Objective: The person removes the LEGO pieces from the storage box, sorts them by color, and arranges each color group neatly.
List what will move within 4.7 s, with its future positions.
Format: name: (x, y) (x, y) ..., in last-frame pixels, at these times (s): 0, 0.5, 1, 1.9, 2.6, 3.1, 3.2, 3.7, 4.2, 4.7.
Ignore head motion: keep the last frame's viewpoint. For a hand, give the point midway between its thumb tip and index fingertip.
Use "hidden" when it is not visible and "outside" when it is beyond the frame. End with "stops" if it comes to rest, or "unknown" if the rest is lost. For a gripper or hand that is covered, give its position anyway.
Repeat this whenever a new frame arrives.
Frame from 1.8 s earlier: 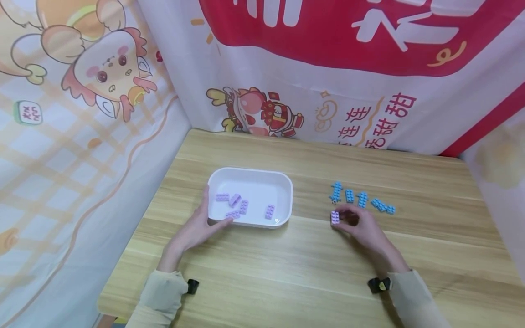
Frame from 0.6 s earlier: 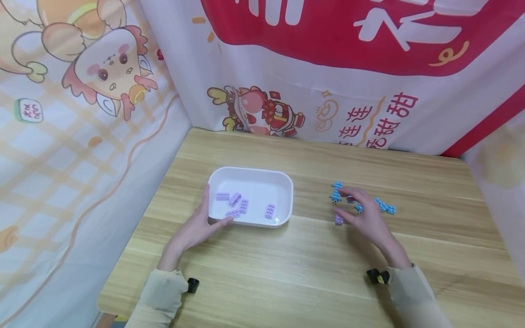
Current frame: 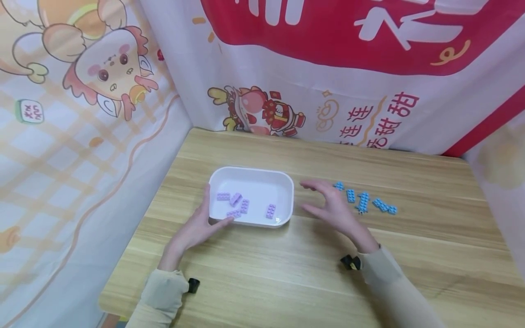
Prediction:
purple LEGO brick: (244, 206) (244, 206) (244, 206) (245, 206) (250, 204) (252, 204) (252, 205) (267, 206) (290, 199) (310, 203)
right hand: (296, 194) (264, 200) (244, 204) (239, 208) (243, 206) (245, 205) (246, 205) (259, 207) (283, 200) (304, 202)

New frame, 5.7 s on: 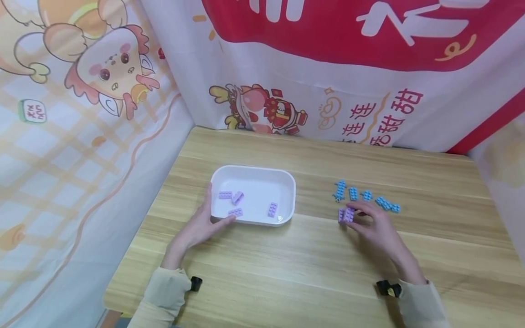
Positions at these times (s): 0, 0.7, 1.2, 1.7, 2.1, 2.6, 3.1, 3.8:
right hand: (342, 214) (345, 219) (344, 218) (344, 218) (345, 212) (331, 203) (301, 198) (271, 200)

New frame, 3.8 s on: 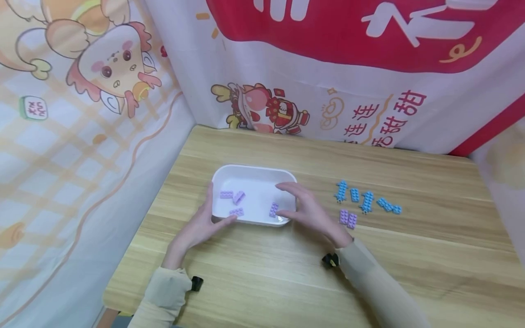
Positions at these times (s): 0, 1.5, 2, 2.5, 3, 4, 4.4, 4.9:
purple LEGO brick: (273, 210) (274, 197) (272, 194) (274, 192) (277, 196) (305, 207) (325, 212) (346, 218)
right hand: (272, 200) (267, 197) (266, 194) (266, 193) (269, 196) (297, 207) (317, 211) (337, 216)

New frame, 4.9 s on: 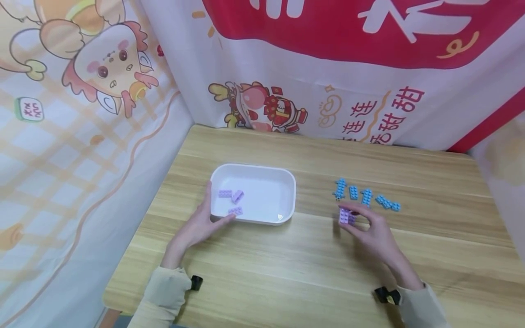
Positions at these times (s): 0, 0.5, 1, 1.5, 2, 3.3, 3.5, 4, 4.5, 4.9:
purple LEGO brick: (345, 216) (358, 221) stops
right hand: (335, 214) (351, 220) (355, 220) (355, 219) (354, 205) (283, 186) (271, 187) (250, 190) (234, 192) (233, 196)

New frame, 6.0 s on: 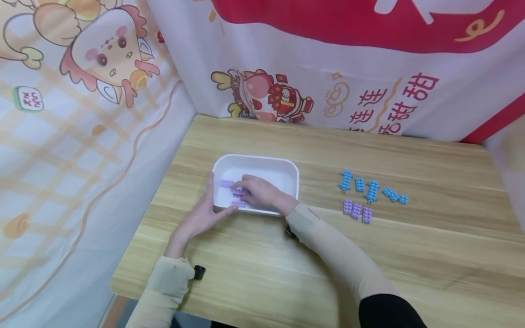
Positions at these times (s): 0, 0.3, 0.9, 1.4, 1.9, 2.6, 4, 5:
purple LEGO brick: (239, 191) (240, 191) (243, 185) (243, 187) (239, 186) (246, 178) (304, 192) (369, 210)
right hand: (232, 193) (234, 195) (236, 188) (237, 189) (235, 188) (240, 180) (297, 193) (359, 208)

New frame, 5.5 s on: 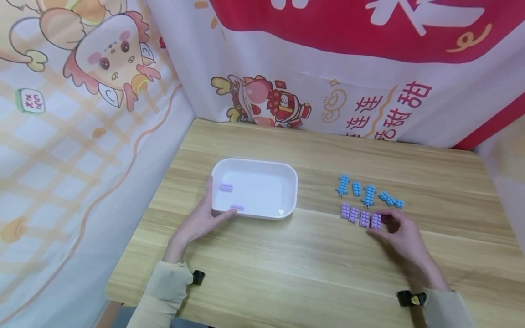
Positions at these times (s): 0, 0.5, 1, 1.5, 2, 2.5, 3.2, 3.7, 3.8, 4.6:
purple LEGO brick: (226, 188) (226, 188) (226, 188) (226, 188) (226, 188) (226, 188) (226, 188) (226, 188) (226, 188) (224, 202)
right hand: (366, 221) (365, 221) (364, 207) (332, 191) (296, 181) (263, 176) (234, 179) (230, 182) (229, 183) (223, 201)

